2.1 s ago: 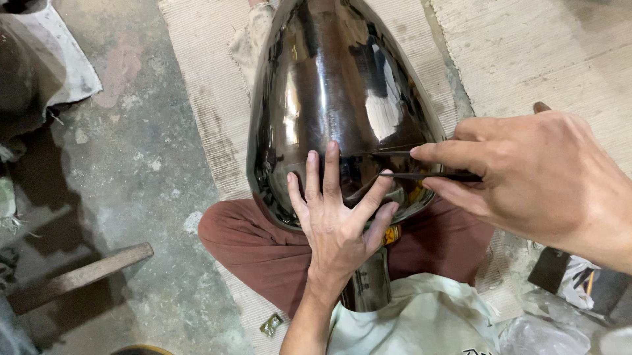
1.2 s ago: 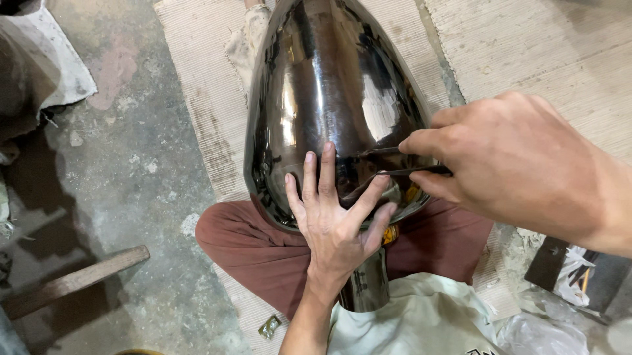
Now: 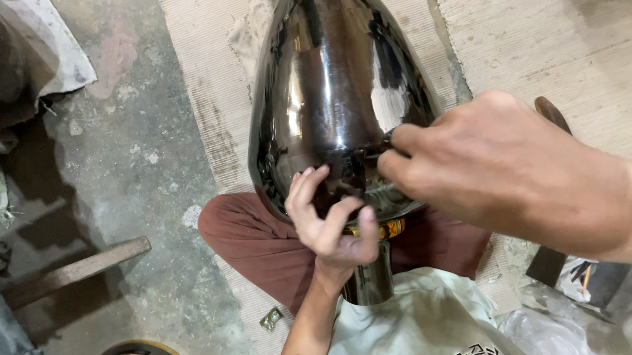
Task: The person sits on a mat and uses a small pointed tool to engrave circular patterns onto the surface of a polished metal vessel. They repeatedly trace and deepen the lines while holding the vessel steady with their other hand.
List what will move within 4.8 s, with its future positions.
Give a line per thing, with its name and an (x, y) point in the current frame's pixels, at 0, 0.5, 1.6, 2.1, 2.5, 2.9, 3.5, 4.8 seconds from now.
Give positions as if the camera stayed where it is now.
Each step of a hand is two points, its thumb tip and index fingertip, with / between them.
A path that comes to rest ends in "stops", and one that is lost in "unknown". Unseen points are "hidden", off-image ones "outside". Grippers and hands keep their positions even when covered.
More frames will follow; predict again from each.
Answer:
two-pronged metal divider: (377, 151) (408, 160) hidden hidden hidden hidden (405, 168) hidden
left hand: (367, 206)/(358, 202) (394, 191)/(391, 171) (361, 203)/(349, 196) (356, 201)/(343, 206) (354, 201)/(341, 206) (353, 202)/(340, 210) (374, 196)/(349, 168) (378, 201)/(371, 166)
right hand: (425, 176)/(405, 149) (425, 180)/(422, 148) (414, 172)/(400, 152) (423, 169)/(406, 156) (406, 171)/(414, 157) (414, 171)/(420, 161) (451, 179)/(400, 156) (424, 174)/(433, 162)

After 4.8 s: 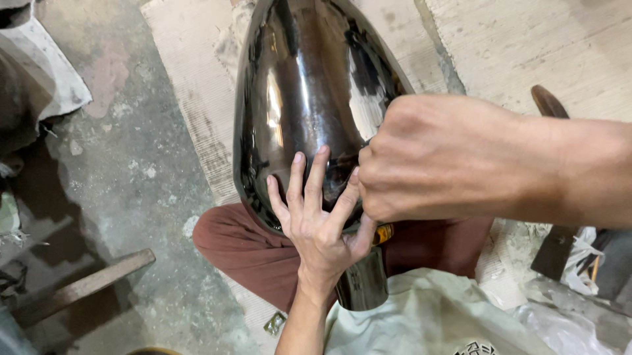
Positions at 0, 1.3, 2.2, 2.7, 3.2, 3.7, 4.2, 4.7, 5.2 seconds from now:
two-pronged metal divider: hidden (440, 99) (448, 153) (443, 168) (435, 167) (430, 165) (363, 158) stops
left hand: (370, 205)/(361, 172) (245, 173)/(220, 139) (395, 208)/(379, 172) (397, 207)/(380, 171) (399, 206)/(378, 170) (398, 206)/(379, 170) (350, 217)/(339, 225) (357, 210)/(341, 227) (356, 209)/(340, 226)
right hand: (413, 178)/(421, 165) (425, 88)/(414, 119) (450, 174)/(452, 128) (426, 192)/(413, 149) (424, 187)/(413, 147) (421, 185)/(415, 145) (412, 177)/(396, 157) (412, 182)/(391, 164) (408, 181)/(392, 164)

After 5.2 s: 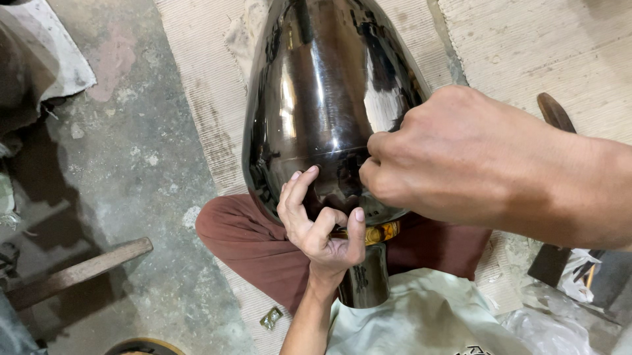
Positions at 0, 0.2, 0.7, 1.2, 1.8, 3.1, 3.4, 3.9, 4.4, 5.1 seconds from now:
two-pronged metal divider: (371, 152) (371, 151) (400, 159) (407, 160) hidden (414, 166) hidden hidden hidden hidden
left hand: (361, 206)/(343, 222) (382, 213)/(366, 207) (394, 210)/(388, 168) (395, 206)/(388, 166) (393, 212)/(383, 169) (388, 205)/(361, 184) (390, 209)/(371, 165) (389, 211)/(377, 171) (385, 213)/(374, 173) (376, 216)/(370, 173)
right hand: (416, 180)/(401, 162) (422, 175)/(420, 157) (418, 170)/(429, 149) (422, 173)/(427, 145) (412, 193)/(403, 165) (458, 178)/(418, 157) (446, 173)/(448, 154) (447, 170)/(445, 156) (427, 166)/(441, 157) (428, 173)/(452, 168)

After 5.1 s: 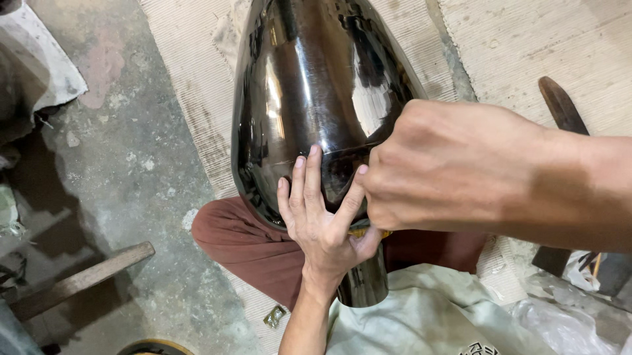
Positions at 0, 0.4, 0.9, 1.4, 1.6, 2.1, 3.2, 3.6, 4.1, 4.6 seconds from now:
two-pronged metal divider: hidden hidden (472, 73) (453, 92) (451, 97) (502, 100) (441, 154) (440, 153) (435, 155) (408, 160)
left hand: (373, 212)/(365, 169) (373, 208)/(362, 165) (253, 187)/(219, 147) (229, 181)/(222, 136) (220, 172)/(233, 137) (255, 191)/(232, 166) (386, 194)/(380, 162) unknown
right hand: (424, 168)/(447, 162) (433, 173)/(458, 163) (434, 69)/(429, 76) (442, 88)/(424, 109) (441, 95)/(432, 118) (475, 123)/(474, 118) (423, 176)/(421, 135) (426, 173)/(423, 132) (421, 176)/(426, 138) (414, 176)/(413, 149)

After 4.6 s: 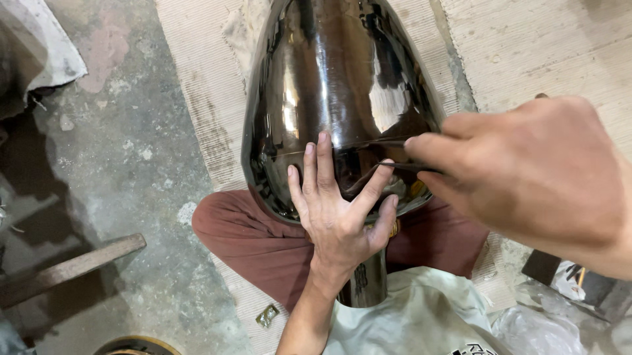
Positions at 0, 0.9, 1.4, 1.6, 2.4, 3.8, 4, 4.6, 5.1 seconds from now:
two-pronged metal divider: (415, 161) hidden hidden hidden hidden (440, 116) (454, 114) (456, 154) (431, 171)
left hand: (392, 195)/(387, 164) (385, 197)/(372, 181) (378, 196)/(368, 181) (376, 190)/(348, 171) (371, 204)/(361, 174) (275, 160)/(231, 120) (239, 160)/(224, 117) (336, 190)/(311, 172) (388, 195)/(379, 161)
right hand: (421, 177)/(420, 151) (395, 183)/(409, 171) (410, 166)/(410, 149) (446, 171)/(398, 144) (417, 162)/(447, 150) (429, 97)/(418, 136) (445, 103)/(427, 127) (450, 169)/(460, 119) (420, 195)/(412, 147)

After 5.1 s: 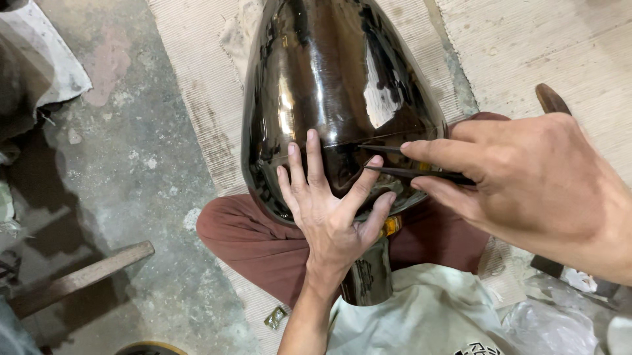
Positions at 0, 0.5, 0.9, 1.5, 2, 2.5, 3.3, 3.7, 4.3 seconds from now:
two-pronged metal divider: (430, 169) (422, 163) (409, 154) hidden hidden (388, 153) (393, 152) hidden hidden
left hand: (389, 194)/(378, 160) (395, 194)/(383, 162) (387, 194)/(376, 170) (342, 213)/(340, 212) (360, 204)/(348, 193) (391, 197)/(381, 163) (391, 194)/(379, 162) (339, 210)/(312, 202) (337, 216)/(311, 206)
right hand: (419, 193)/(410, 146) (423, 184)/(414, 138) (416, 170)/(419, 140) (399, 177)/(406, 173) (386, 190)/(393, 179) (408, 166)/(432, 148) (408, 166)/(424, 142) (397, 163)/(403, 148) (388, 152)/(405, 144)

